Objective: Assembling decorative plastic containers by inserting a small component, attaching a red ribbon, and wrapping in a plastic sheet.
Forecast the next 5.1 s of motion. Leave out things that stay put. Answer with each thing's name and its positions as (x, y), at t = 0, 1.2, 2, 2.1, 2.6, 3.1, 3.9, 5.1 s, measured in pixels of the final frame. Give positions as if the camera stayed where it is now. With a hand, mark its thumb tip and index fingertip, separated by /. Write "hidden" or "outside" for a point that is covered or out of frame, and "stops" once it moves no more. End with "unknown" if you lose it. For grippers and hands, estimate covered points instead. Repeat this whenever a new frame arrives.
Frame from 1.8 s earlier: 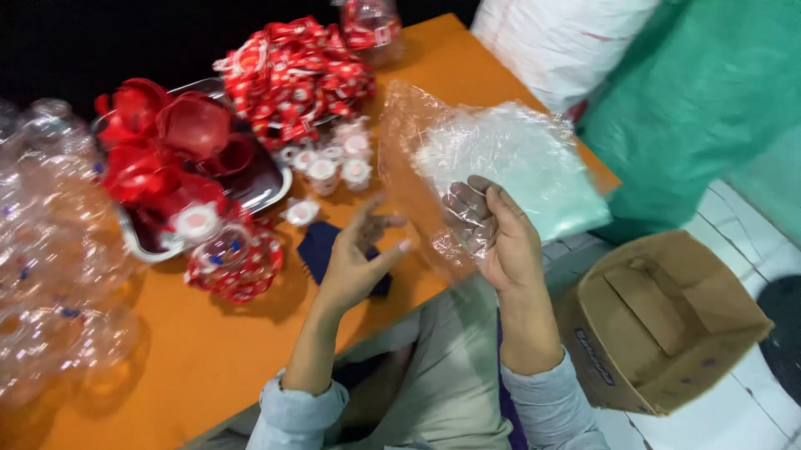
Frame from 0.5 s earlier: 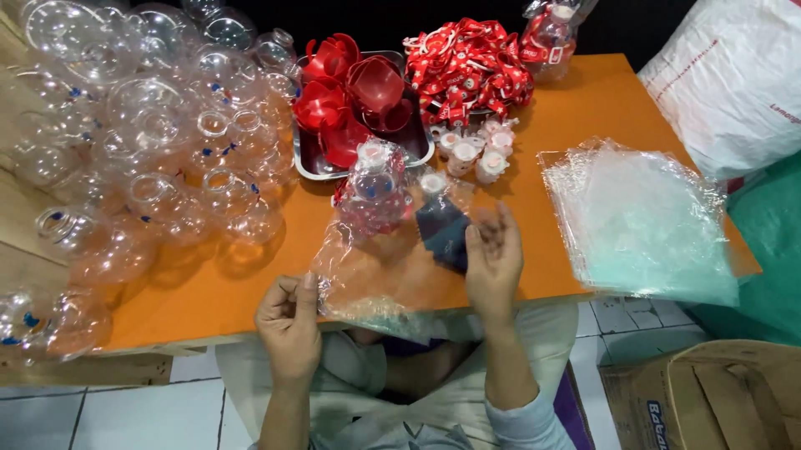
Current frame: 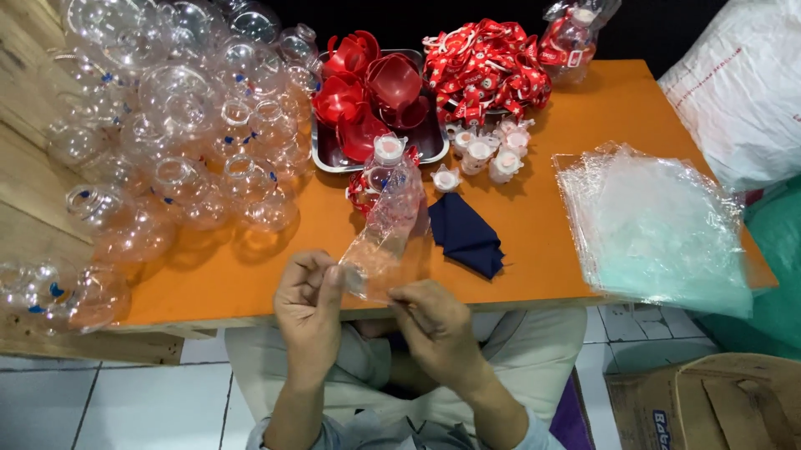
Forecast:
clear plastic bag: (382, 238) (409, 296) (394, 305) (376, 294) (381, 278) (345, 290) (320, 299) (314, 267)
clear capped bottle with red ribbon: (386, 184) (386, 184) (386, 184) (386, 184) (386, 184) (386, 184) (389, 183) (425, 227)
left hand: (336, 268)/(335, 271) (416, 247)/(408, 246) (383, 248)/(374, 245) (366, 238)/(344, 218) (325, 273)/(301, 250) (379, 276)/(343, 244) (409, 289)/(359, 254) (370, 250)/(370, 253)
right hand: (391, 305)/(389, 296) (442, 232)/(433, 236) (425, 264)/(415, 269) (438, 250)/(425, 250) (459, 260)/(444, 262) (440, 233)/(431, 226) (367, 168)/(384, 162) (455, 181)/(438, 196)

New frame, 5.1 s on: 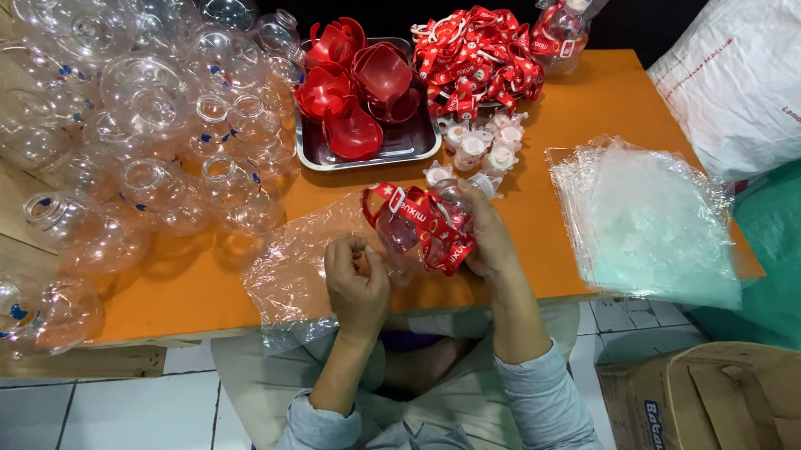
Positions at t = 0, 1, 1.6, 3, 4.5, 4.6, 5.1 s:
clear plastic bag: (307, 269) (327, 238) (329, 227) (341, 187) (358, 114) (348, 120) (339, 189)
clear capped bottle with red ribbon: (423, 225) (436, 213) (435, 210) (430, 204) (453, 187) (456, 187) (449, 200)
left hand: (366, 250)/(366, 252) (404, 246)/(403, 250) (406, 252)/(402, 256) (382, 246)/(378, 248) (383, 205)/(374, 203) (397, 214)/(386, 212) (429, 232)/(416, 232)
right hand: (455, 176)/(436, 192) (476, 192)/(463, 200) (432, 202)/(436, 203) (409, 213)/(447, 178) (445, 185)/(468, 172) (450, 185)/(471, 171) (446, 207)/(470, 184)

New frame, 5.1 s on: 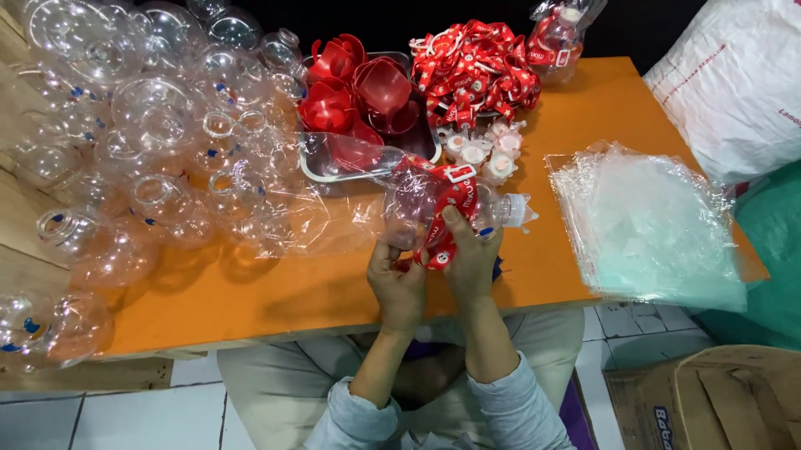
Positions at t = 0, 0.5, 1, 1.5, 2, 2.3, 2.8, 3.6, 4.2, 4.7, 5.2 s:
clear plastic bag: (340, 200) (345, 223) (404, 238) (408, 289) (404, 293) (401, 298) (398, 300) (383, 296) (388, 297) (391, 298) (391, 305)
clear capped bottle with red ribbon: (448, 209) (438, 218) (466, 199) (425, 210) (407, 219) (399, 235) (397, 240) (393, 230) (392, 234) (389, 234) (395, 239)
left hand: (429, 241)/(416, 241) (458, 258)/(453, 251) (436, 271)/(418, 154) (448, 268)/(385, 155) (428, 262)/(375, 171) (416, 267)/(383, 197) (415, 270)/(378, 201) (408, 269)/(381, 191) (410, 264)/(371, 200) (412, 277)/(367, 196) (403, 289)/(372, 203)
right hand: (446, 216)/(469, 193) (415, 224)/(458, 160) (444, 242)/(467, 136) (404, 246)/(410, 176) (387, 254)/(396, 190) (396, 261)/(399, 179) (448, 234)/(445, 229) (420, 259)/(418, 233) (416, 261)/(411, 252) (423, 268)/(408, 249) (400, 261)/(401, 261)

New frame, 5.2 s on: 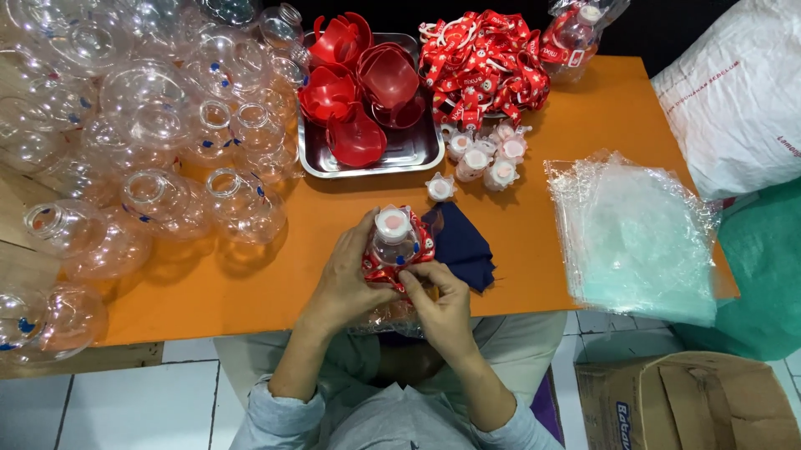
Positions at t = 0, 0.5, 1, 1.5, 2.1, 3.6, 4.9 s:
clear plastic bag: (388, 315) (403, 307) (408, 301) (421, 291) (421, 271) (377, 269) (337, 195)
clear capped bottle with red ribbon: (396, 250) (394, 246) (389, 249) (390, 253) (391, 245) (395, 224) (415, 210)
left hand: (400, 298)/(375, 212) (406, 279)/(377, 213) (403, 283)/(372, 217) (412, 289)/(390, 219) (399, 277)/(388, 217) (343, 240)/(333, 225) (382, 223)/(379, 228)
right hand: (399, 274)/(400, 274) (430, 255)/(430, 241) (429, 237)/(423, 241) (423, 221)/(419, 215) (420, 225)/(414, 214) (390, 255)/(411, 181) (395, 237)/(437, 179)

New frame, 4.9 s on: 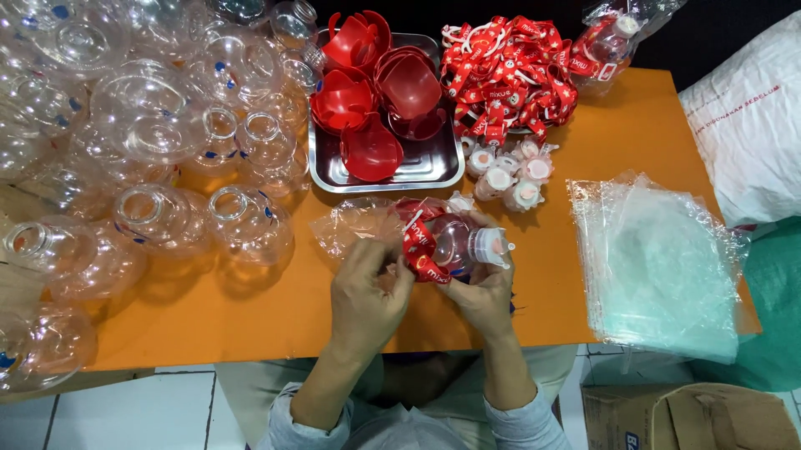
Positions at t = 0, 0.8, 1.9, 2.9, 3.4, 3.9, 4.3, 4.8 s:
clear plastic bag: (357, 225) (379, 190) (415, 211) (416, 221) (415, 224) (429, 216) (419, 204) (391, 211)
clear capped bottle with red ribbon: (441, 244) (456, 227) (462, 236) (435, 232) (419, 224) (419, 209) (409, 203) (390, 210)
left hand: (404, 258)/(401, 264) (426, 263)/(417, 260) (433, 235)/(416, 227) (408, 224)/(401, 223) (437, 237)/(387, 172) (437, 235)/(415, 171) (419, 233)/(409, 162) (408, 238)/(379, 165)
right hand: (418, 273)/(466, 211) (449, 240)/(465, 232) (443, 271)/(476, 202) (438, 259)/(433, 190) (436, 255)/(456, 157) (462, 197)/(458, 194) (443, 159)/(436, 159) (403, 235)/(403, 143)

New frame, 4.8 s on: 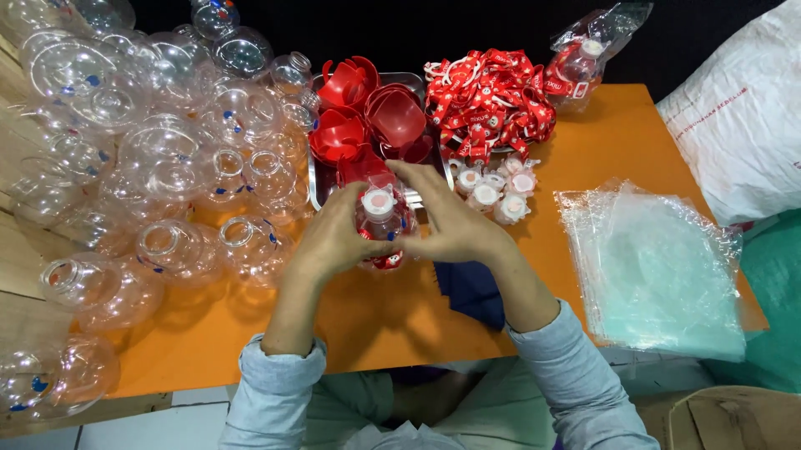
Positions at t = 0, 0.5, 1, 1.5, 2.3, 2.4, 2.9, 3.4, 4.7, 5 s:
clear capped bottle with red ribbon: (380, 226) (384, 229) (386, 226) (385, 234) (392, 239) (395, 234) (386, 233) (377, 229) (373, 243) (376, 239)
left hand: (400, 252)/(370, 188) (361, 230)/(356, 225) (354, 217)/(360, 218) (357, 246)/(355, 258) (371, 262)/(372, 280) (364, 261)/(368, 275) (367, 240)/(342, 242) (346, 214)/(331, 208) (328, 228)/(333, 215) (329, 224)/(334, 216)
right hand: (392, 248)/(387, 166) (378, 246)/(378, 182) (379, 239)/(382, 179) (371, 242)/(381, 185) (395, 316)/(383, 290) (395, 306)/(388, 284) (406, 270)/(412, 254) (378, 223)/(378, 161) (411, 202)/(405, 191) (420, 198)/(418, 182)

